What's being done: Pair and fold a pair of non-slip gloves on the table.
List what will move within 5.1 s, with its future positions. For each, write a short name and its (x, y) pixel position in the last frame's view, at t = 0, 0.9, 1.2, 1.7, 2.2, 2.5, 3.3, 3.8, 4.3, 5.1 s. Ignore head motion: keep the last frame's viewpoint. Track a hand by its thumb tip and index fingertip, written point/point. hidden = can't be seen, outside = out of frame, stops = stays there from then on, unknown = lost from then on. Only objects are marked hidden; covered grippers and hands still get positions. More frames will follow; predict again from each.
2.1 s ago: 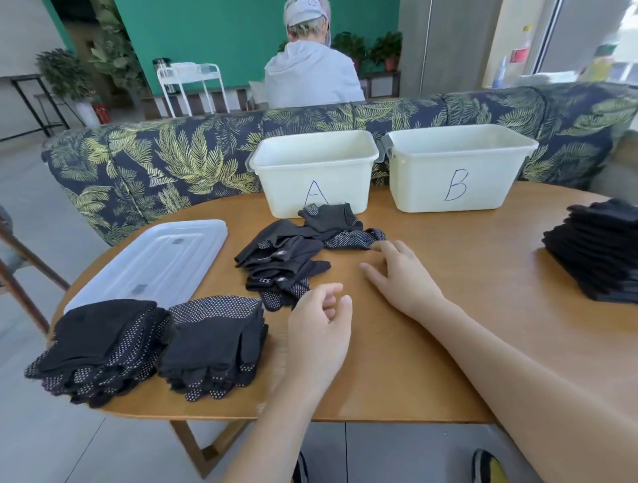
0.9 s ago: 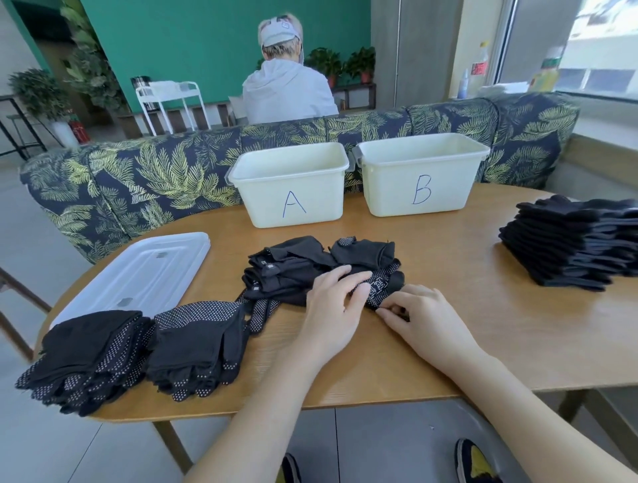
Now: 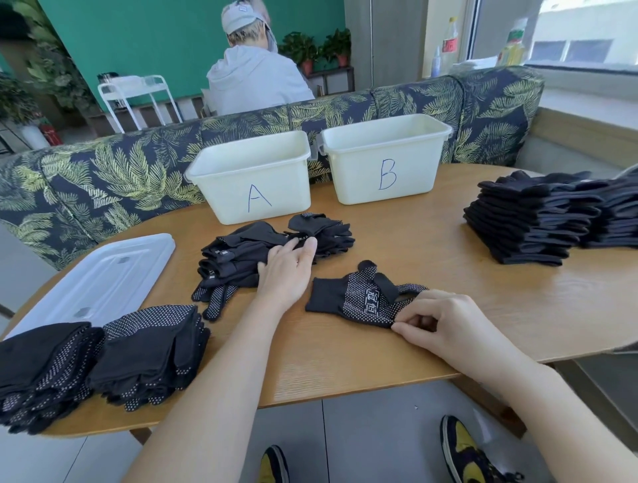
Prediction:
black dotted non-slip glove: (367, 298) (354, 315) (345, 324) (344, 322) (341, 322) (342, 322) (346, 321) (344, 320) (349, 323) (349, 323)
black dotted non-slip glove: (315, 224) (315, 224) (315, 224) (315, 224) (315, 224) (315, 224) (315, 224) (315, 224) (300, 224) (300, 184)
left hand: (310, 237)/(316, 246) (340, 345)/(344, 342) (341, 343)/(345, 337) (322, 334)/(315, 323) (307, 310)/(306, 281) (325, 308)/(325, 276) (320, 308)/(319, 282) (326, 305)/(320, 279) (299, 275)/(301, 262) (293, 263)/(295, 243)
right hand: (396, 330)/(398, 333) (382, 318)/(383, 321) (357, 323)/(351, 317) (341, 318)/(333, 289) (342, 330)/(338, 300) (341, 334)/(336, 301) (343, 329)/(343, 284) (345, 291)/(350, 265) (312, 234)/(314, 220) (305, 142)/(302, 144)

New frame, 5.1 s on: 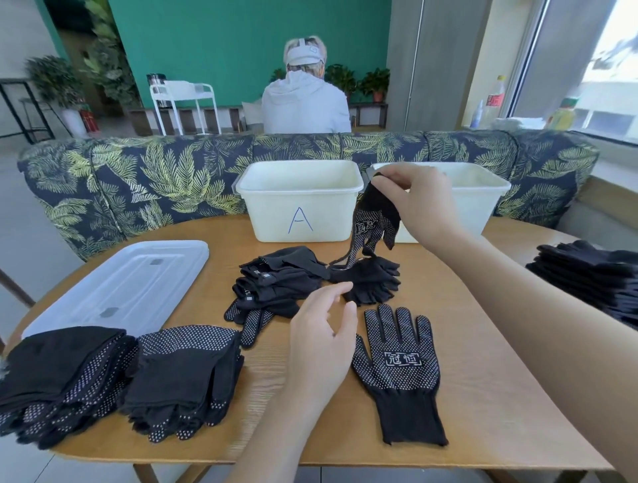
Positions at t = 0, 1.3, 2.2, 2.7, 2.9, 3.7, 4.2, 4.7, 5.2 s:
black dotted non-slip glove: (372, 221) (426, 297) (415, 285) (410, 320) (417, 338) (409, 355) (406, 366) stops
left hand: (349, 302)/(353, 281) (391, 288)/(382, 261) (442, 287)/(427, 253) (404, 327)/(420, 295) (409, 354)/(429, 322) (418, 400)/(415, 373) (429, 416)/(417, 391) (433, 417)/(414, 390) (433, 413)/(415, 379)
right hand: (379, 179)/(374, 180) (424, 236)/(431, 227) (447, 277)/(458, 278) (433, 316)/(428, 290) (420, 322)/(410, 304) (419, 338)/(410, 319) (420, 341)/(413, 313) (410, 341)/(410, 309) (419, 336)/(415, 322)

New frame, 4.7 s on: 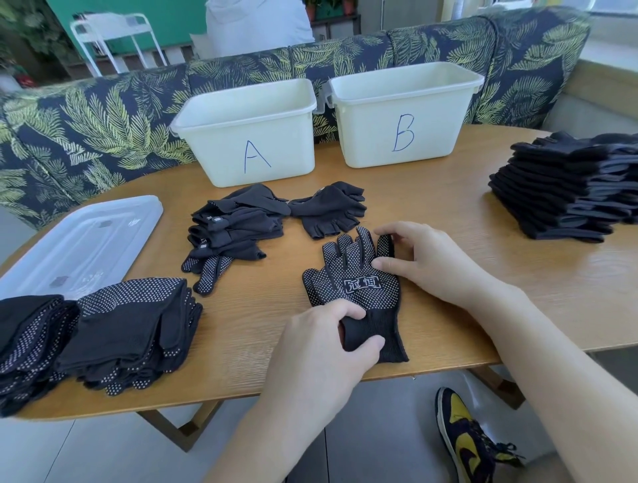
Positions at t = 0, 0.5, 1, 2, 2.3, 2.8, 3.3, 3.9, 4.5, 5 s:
left hand: (389, 333)/(371, 311) (387, 329)/(371, 299) (327, 275)/(328, 262) (343, 256)/(349, 245) (344, 255)/(355, 239) (328, 256)/(336, 247) (337, 268)/(341, 247) (379, 312)/(352, 259) (370, 300)/(345, 252) (347, 317)/(356, 292)
right hand: (372, 265)/(372, 233) (378, 258)/(378, 245) (365, 332)/(357, 286) (362, 332)/(356, 289) (364, 331)/(358, 291) (365, 332)/(358, 291) (366, 324)/(358, 291) (347, 244)/(344, 238) (365, 225)/(367, 228) (382, 355)/(379, 327)

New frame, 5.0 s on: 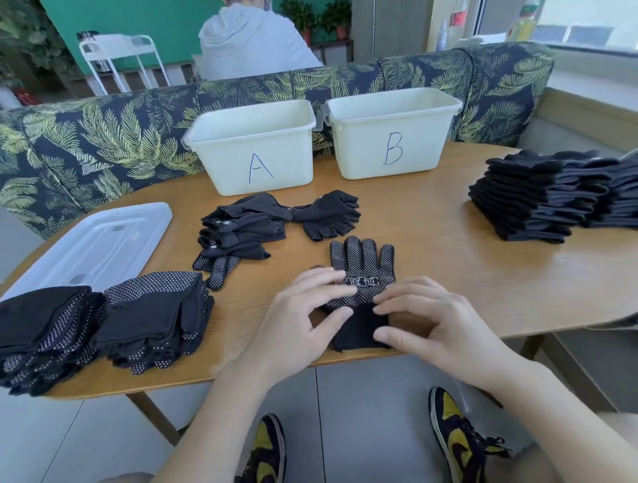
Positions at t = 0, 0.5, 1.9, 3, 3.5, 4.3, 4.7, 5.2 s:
black dotted non-slip glove: (363, 295) (362, 311) (374, 294) (375, 291) (384, 293) (383, 292) (375, 284) (374, 295)
black dotted non-slip glove: (363, 288) (362, 304) (373, 288) (374, 285) (382, 287) (382, 286) (373, 279) (372, 289)
left hand: (346, 305)/(353, 284) (366, 387)/(355, 331) (352, 261)/(348, 260) (349, 263)/(347, 245) (375, 289)/(376, 278) (369, 281)/(378, 278) (359, 286)/(363, 304) (370, 297)/(375, 280)
right hand: (376, 334)/(373, 313) (377, 349)/(373, 334) (380, 265)/(393, 279) (382, 259)/(395, 272) (379, 267)/(392, 261) (403, 281)/(409, 274) (400, 272)/(407, 284) (386, 277)/(391, 277)

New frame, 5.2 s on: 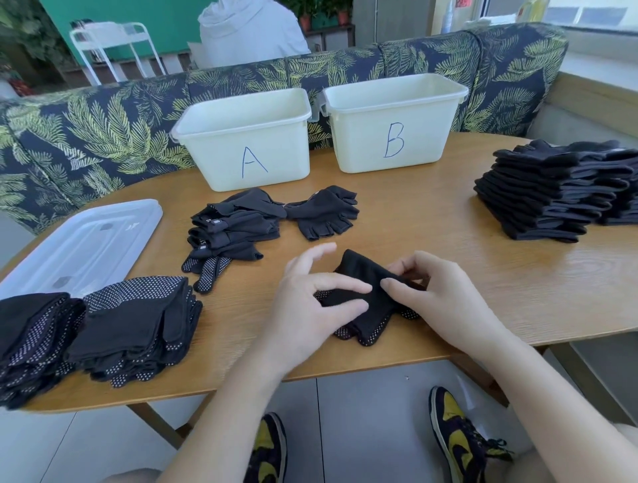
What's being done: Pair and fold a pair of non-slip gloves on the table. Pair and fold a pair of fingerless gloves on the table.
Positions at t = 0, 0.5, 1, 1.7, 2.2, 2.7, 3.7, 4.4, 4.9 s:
black dotted non-slip glove: (370, 301) (359, 311) (243, 322) (111, 303) (131, 308) (138, 305) (132, 313) stops
black dotted non-slip glove: (368, 295) (357, 305) (241, 313) (109, 294) (129, 301) (136, 299) (131, 306) stops
black fingerless glove: hidden hidden hidden hidden hidden hidden (220, 244) (222, 242) (237, 222)
left hand: (366, 302)/(371, 285) (348, 302)/(356, 289) (226, 328)/(220, 287) (77, 301)/(68, 281) (104, 313)/(93, 299) (108, 312)/(119, 303) (295, 284)/(300, 267) (257, 277)/(258, 265) (270, 262)/(254, 236)
right hand: (384, 280)/(389, 280) (372, 279)/(374, 267) (264, 287)/(252, 274) (125, 272)/(116, 267) (137, 276)/(153, 270) (157, 283)/(186, 281) (336, 243)/(337, 255) (249, 256)/(249, 255) (287, 212)/(286, 218)

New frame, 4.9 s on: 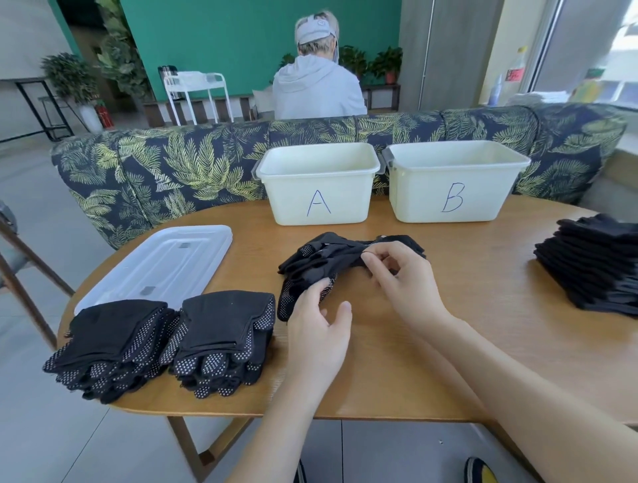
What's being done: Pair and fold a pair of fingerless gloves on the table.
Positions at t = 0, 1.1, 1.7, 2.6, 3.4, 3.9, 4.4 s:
black fingerless glove: (334, 261) (456, 332) (446, 350) (433, 332) (452, 352) stops
black fingerless glove: (399, 246) (399, 246) (399, 246) (399, 246) (417, 254) (449, 304) (439, 296)
left hand: (345, 299)/(330, 273) (409, 309)/(406, 281) (405, 337)/(400, 339) (379, 292)/(374, 279) (374, 272)/(356, 266) (453, 317)/(436, 268) (441, 310)/(436, 291)
right hand: (366, 256)/(366, 261) (436, 255)/(431, 268) (435, 327)/(433, 323) (432, 287)/(426, 287) (431, 242)/(433, 240) (466, 275)/(474, 265) (473, 264)/(461, 285)

